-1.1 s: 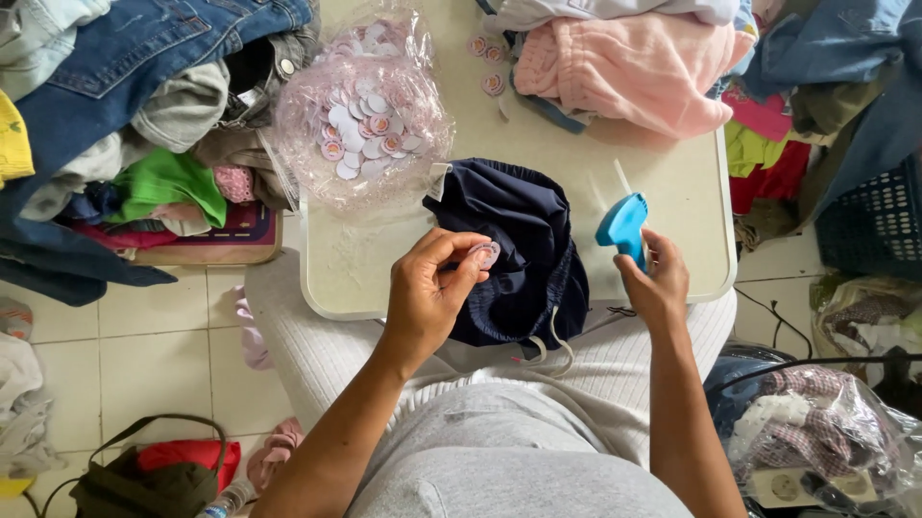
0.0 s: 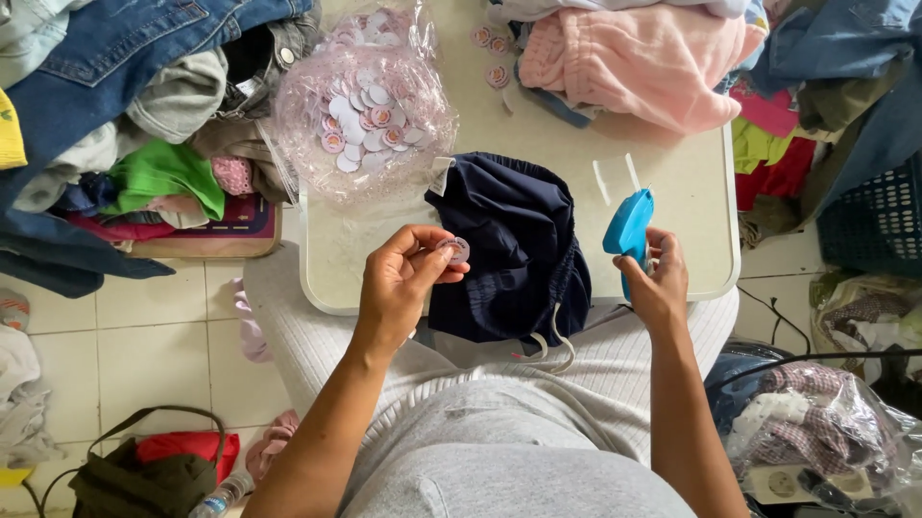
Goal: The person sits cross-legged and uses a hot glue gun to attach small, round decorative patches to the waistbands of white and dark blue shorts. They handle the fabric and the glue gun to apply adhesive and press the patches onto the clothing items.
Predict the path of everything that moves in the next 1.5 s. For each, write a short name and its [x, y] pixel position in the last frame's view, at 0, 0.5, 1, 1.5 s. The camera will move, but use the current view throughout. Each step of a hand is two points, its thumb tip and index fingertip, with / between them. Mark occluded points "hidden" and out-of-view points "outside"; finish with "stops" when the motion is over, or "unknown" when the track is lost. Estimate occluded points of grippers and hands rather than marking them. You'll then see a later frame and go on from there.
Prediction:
blue tagging gun: [630, 230] [622, 230] [587, 320] [541, 339]
small round pink and white tag: [455, 250] [457, 252] [474, 243] [483, 255]
left hand: [448, 251]/[453, 241] [448, 250]/[449, 242] [471, 249]/[466, 238] [481, 257]/[482, 242]
right hand: [612, 260]/[641, 234] [609, 262]/[639, 235] [532, 341]/[543, 282] [500, 334]/[511, 316]

